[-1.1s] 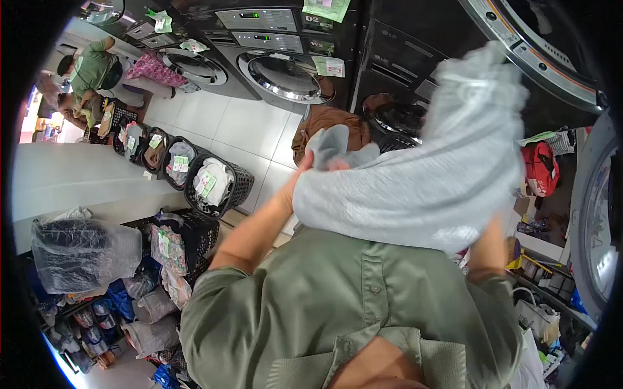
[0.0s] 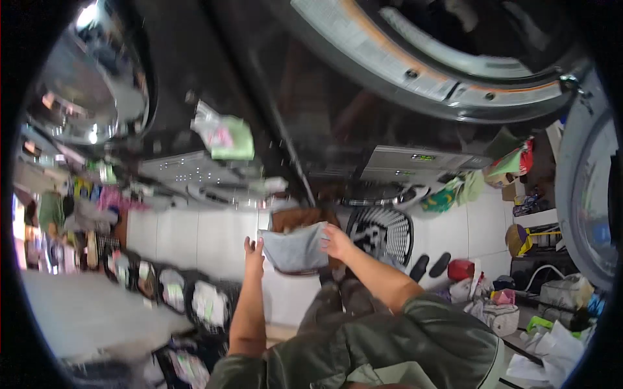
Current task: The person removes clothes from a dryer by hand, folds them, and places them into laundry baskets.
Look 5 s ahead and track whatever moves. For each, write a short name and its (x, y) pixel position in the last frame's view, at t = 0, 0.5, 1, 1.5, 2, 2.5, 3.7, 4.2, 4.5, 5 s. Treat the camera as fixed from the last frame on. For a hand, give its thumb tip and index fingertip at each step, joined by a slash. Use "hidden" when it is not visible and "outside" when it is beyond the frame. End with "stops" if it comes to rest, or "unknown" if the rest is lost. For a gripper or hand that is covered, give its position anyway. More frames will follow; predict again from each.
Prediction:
light grey garment: (295, 249) (316, 230) stops
black garment: hidden (456, 37) hidden (435, 244) (389, 241) (389, 241) (389, 241) hidden hidden hidden
bunch of red, blue and black clothes: hidden (443, 10) (443, 10) (443, 10) (443, 10) (443, 10) (500, 155) (386, 234) (372, 227) (372, 227)
left hand: (263, 240)/(256, 238) (389, 66)/(363, 32) (385, 64)/(365, 35) (387, 70)/(365, 39) (380, 60)/(371, 30) (389, 64)/(370, 36) (388, 69)/(374, 43) (390, 69)/(379, 37) (389, 65)/(370, 40) (384, 66)/(368, 44)
right hand: (323, 230)/(322, 230) (441, 13)/(455, 1) unknown

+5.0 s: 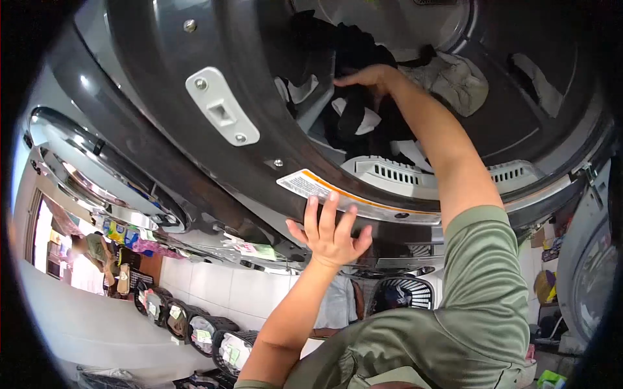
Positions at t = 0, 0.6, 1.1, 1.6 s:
white and grey socks: (298, 90) (298, 90) (428, 112) (456, 151)
right hand: (334, 91)/(350, 75) (300, 66)/(294, 41) (410, 99)/(408, 77) (437, 141)/(434, 119)

